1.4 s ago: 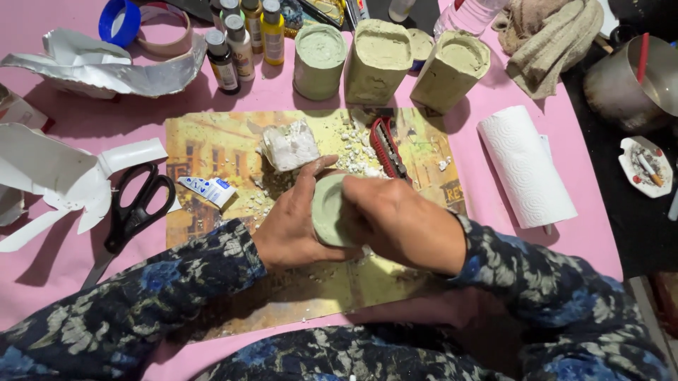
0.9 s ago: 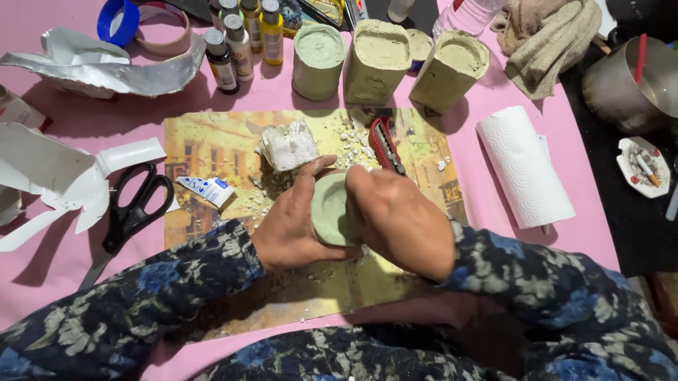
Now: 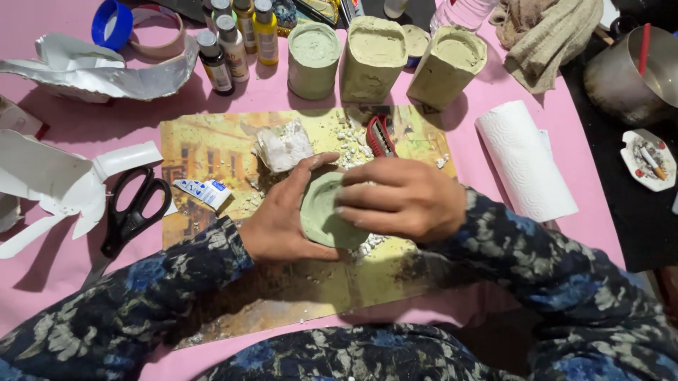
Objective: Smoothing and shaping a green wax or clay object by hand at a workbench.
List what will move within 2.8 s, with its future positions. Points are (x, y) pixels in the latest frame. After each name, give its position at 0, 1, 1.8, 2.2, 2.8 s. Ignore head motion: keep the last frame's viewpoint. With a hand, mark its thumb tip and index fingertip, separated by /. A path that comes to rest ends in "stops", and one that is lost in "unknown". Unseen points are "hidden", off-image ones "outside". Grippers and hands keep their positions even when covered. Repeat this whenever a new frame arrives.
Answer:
rough white block: (284, 146) (284, 146) (284, 146) (284, 146) (261, 140)
left hand: (343, 257)/(336, 154) (341, 257)/(336, 154) (343, 261)/(339, 150) (332, 227)/(340, 206) (321, 202)/(313, 173)
right hand: (364, 213)/(346, 198) (358, 226)/(329, 212) (382, 222)/(354, 222) (417, 200)/(398, 196) (423, 197)/(404, 193)

